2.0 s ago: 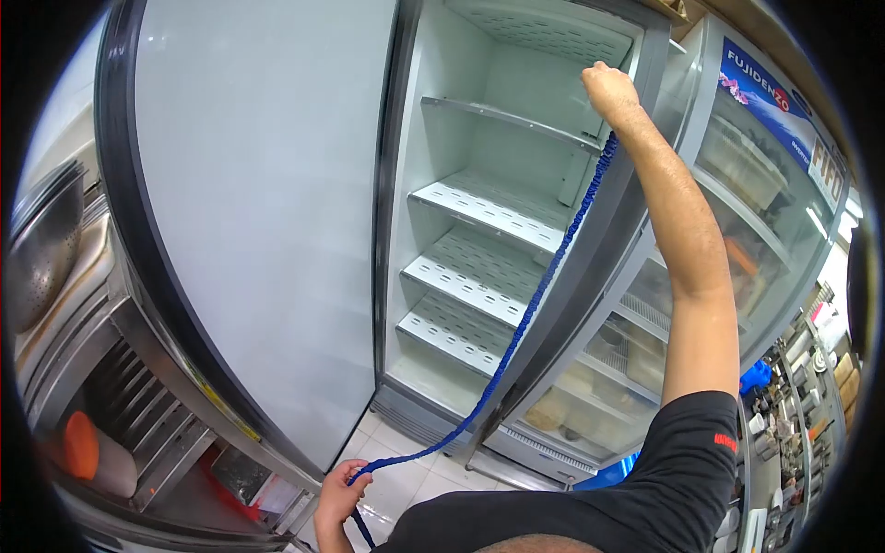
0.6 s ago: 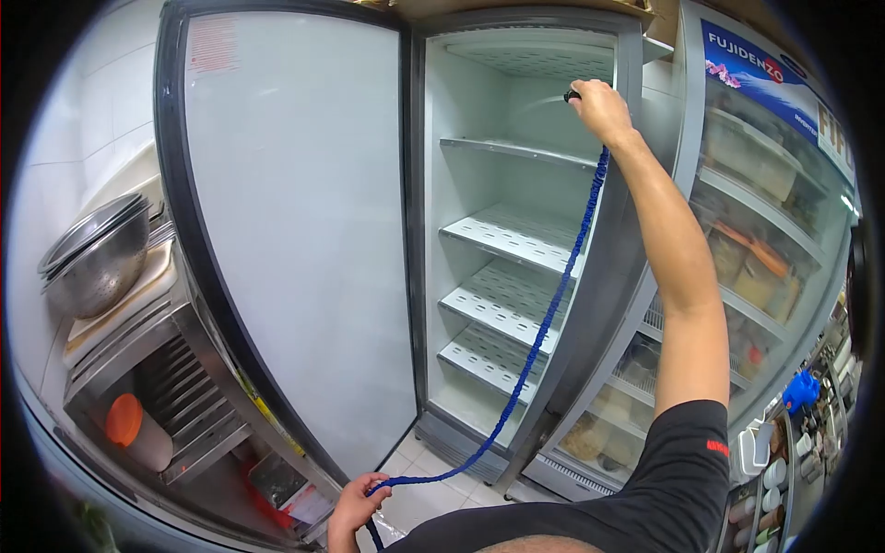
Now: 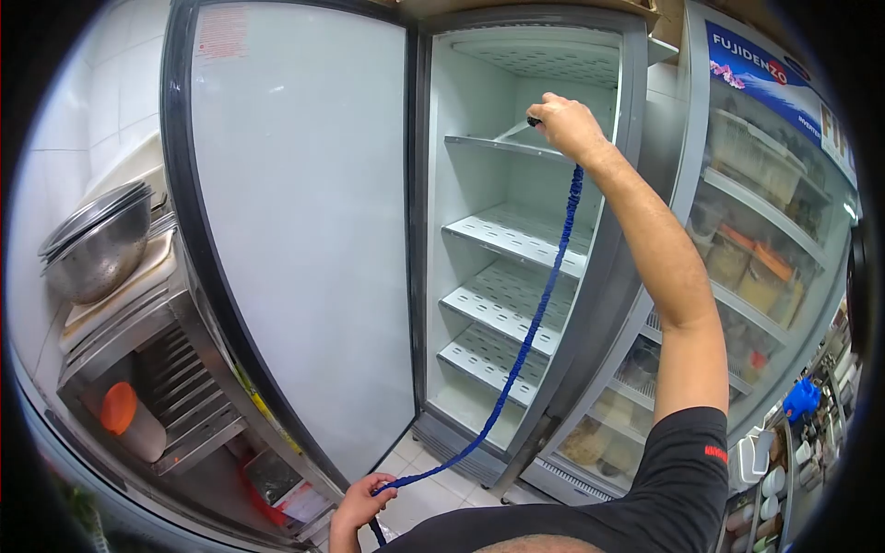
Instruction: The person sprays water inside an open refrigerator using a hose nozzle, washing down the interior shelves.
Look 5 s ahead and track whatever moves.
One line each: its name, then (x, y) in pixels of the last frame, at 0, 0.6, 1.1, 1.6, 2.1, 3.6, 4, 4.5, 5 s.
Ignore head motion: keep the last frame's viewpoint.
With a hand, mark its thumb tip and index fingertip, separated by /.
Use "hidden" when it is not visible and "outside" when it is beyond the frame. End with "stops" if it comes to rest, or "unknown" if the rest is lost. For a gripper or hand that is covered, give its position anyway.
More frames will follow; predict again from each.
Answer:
blue hose with black spray nozzle: (530, 339) (532, 324) (525, 323) (539, 323) (532, 326) (520, 324) (532, 326) (528, 327) (507, 323)
right hand: (543, 125)/(536, 119) (544, 132)/(533, 127) (544, 131)/(534, 126) (550, 120)/(541, 117) (562, 120)/(553, 117) (545, 121)/(532, 115) (542, 123)/(531, 118) (543, 120)/(537, 116) (534, 122)/(526, 118)

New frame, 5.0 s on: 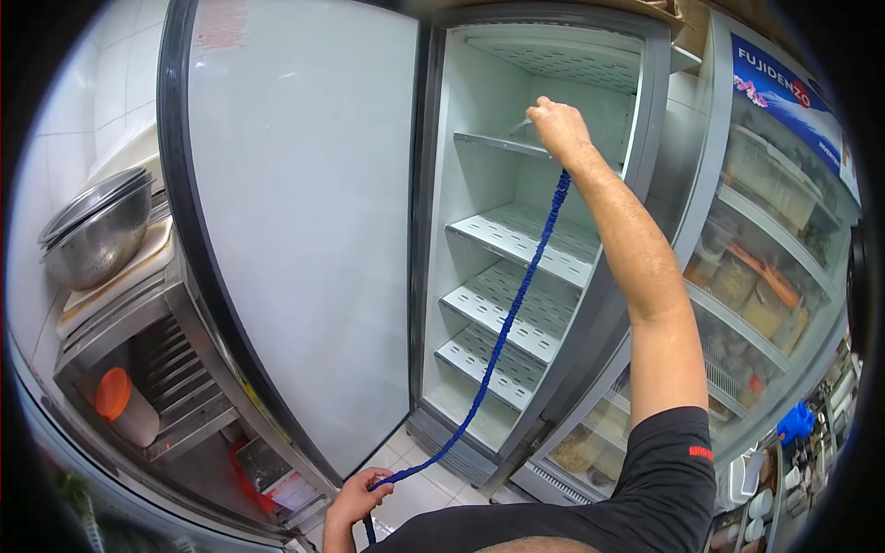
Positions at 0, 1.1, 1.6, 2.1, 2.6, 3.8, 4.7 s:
blue hose with black spray nozzle: (503, 335) (530, 344) (527, 345) (527, 344) (524, 343) (549, 349) (538, 347)
right hand: (547, 125)/(538, 120) (571, 134)/(560, 128) (572, 135)/(565, 128) (572, 130)/(561, 119) (573, 132)/(559, 120) (607, 133)/(601, 132) (608, 120)/(601, 116)

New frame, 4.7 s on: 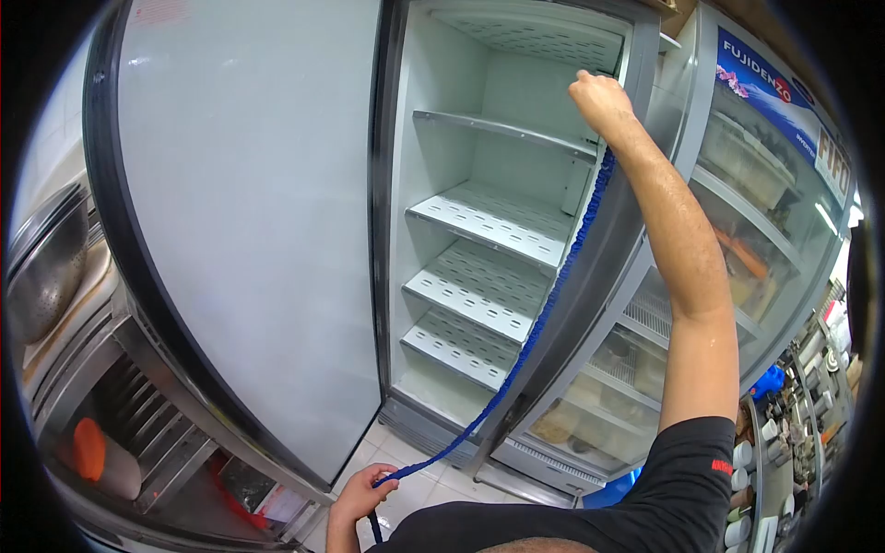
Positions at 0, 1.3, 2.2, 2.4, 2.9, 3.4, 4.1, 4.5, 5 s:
blue hose with black spray nozzle: (532, 339) (527, 329) (479, 331) (472, 343) (474, 371) (469, 371) (457, 383) (482, 396) (491, 398)
left hand: (398, 484)/(396, 474) (387, 489)/(385, 478) (383, 497)/(379, 485) (379, 503)/(375, 492) (383, 514)/(378, 504) (384, 518)/(378, 506) (389, 530)/(382, 519) (398, 534)/(390, 524) (442, 513)/(434, 502)
right hand: (590, 99)/(582, 95) (537, 87)/(526, 79) (537, 92)/(534, 86) (564, 91)/(562, 88) (574, 82)/(574, 79) (562, 78)/(563, 72) (507, 76)/(513, 63) (511, 84)/(509, 64) (483, 186)/(499, 175)

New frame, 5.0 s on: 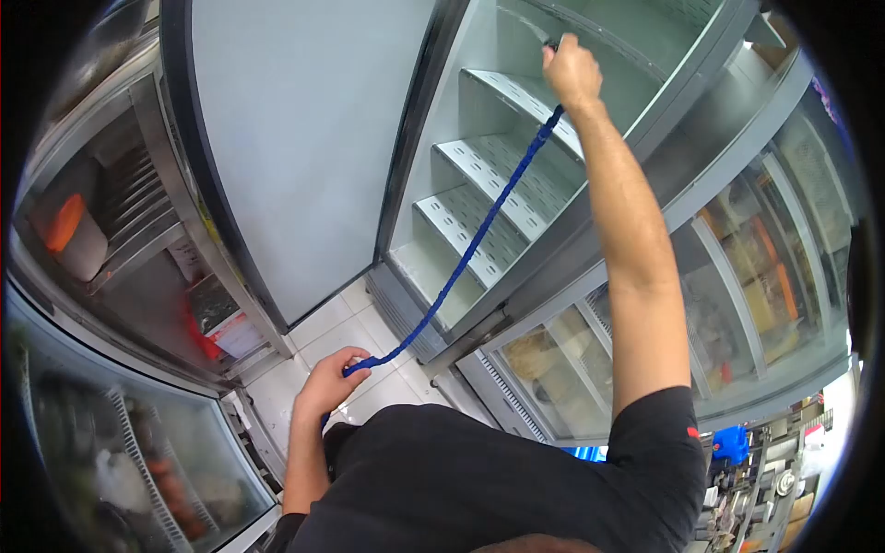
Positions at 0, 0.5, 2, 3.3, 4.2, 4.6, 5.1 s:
blue hose with black spray nozzle: (470, 252) (453, 243) (439, 226) (452, 243) (463, 258) (465, 267) (443, 251)
left hand: (368, 374)/(365, 359) (333, 355)/(333, 343) (302, 314)/(308, 303) (316, 323)/(322, 311) (314, 324)/(320, 311) (322, 325)/(327, 312) (324, 332)/(330, 320)
right hand: (543, 49)/(564, 48) (571, 73)/(568, 83) (611, 97)/(606, 101) (601, 118)/(601, 120) (579, 129)/(592, 137) (579, 132)/(592, 142) (568, 123)/(580, 132)

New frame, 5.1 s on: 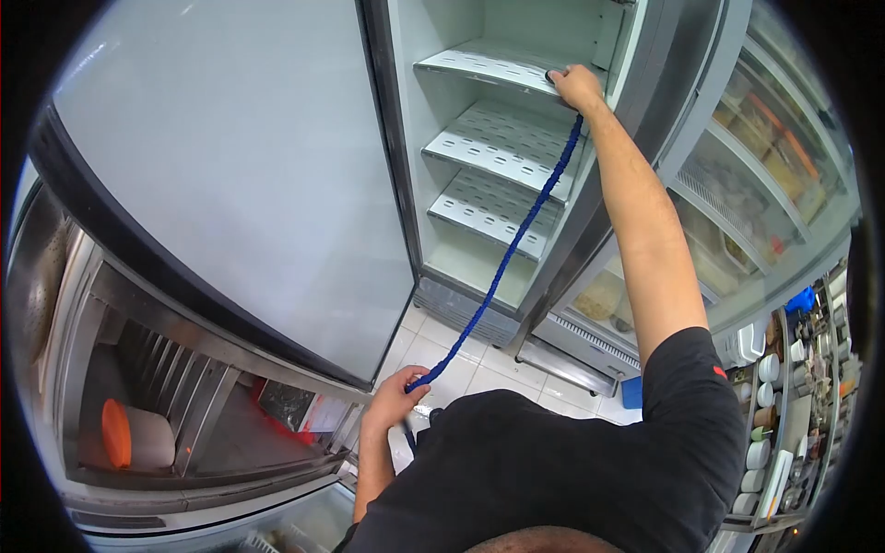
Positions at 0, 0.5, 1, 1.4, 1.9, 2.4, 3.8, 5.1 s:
blue hose with black spray nozzle: (505, 261) (531, 261) (536, 261) (499, 256) (511, 256) (528, 259) (484, 245) (482, 237)
right hand: (551, 74)/(564, 77) (540, 73)/(549, 81) (528, 68)/(537, 75) (531, 64)/(542, 82) (540, 66)/(548, 81) (547, 64)/(556, 77) (483, 26)/(488, 34) (570, 50)/(556, 55)

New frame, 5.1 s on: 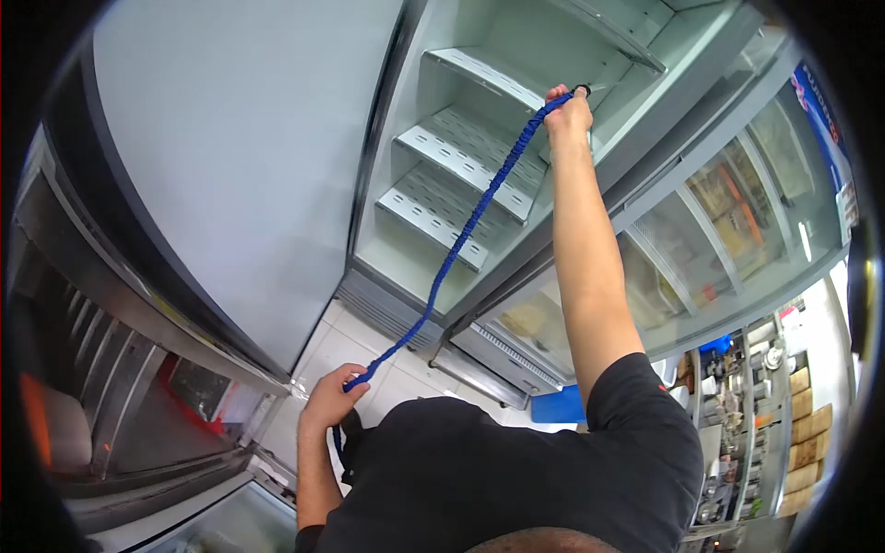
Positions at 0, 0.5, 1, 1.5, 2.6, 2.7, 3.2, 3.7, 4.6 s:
blue hose with black spray nozzle: (460, 241) (444, 222) (456, 223) (458, 232) (449, 230) (449, 232) (430, 232) (440, 235) (446, 240)
left hand: (368, 388)/(362, 372) (354, 382)/(350, 367) (353, 378)/(349, 362) (356, 381)/(352, 366) (359, 389)/(353, 375) (359, 389)/(353, 375) (353, 393)/(349, 378) stops
right hand: (583, 89)/(568, 89) (595, 86)/(581, 85) (593, 75)/(581, 77) (598, 77)/(586, 78) (565, 53)/(555, 55) (567, 55)/(558, 56) (564, 52)/(556, 54) (554, 52)/(549, 55) (570, 55)/(564, 57)

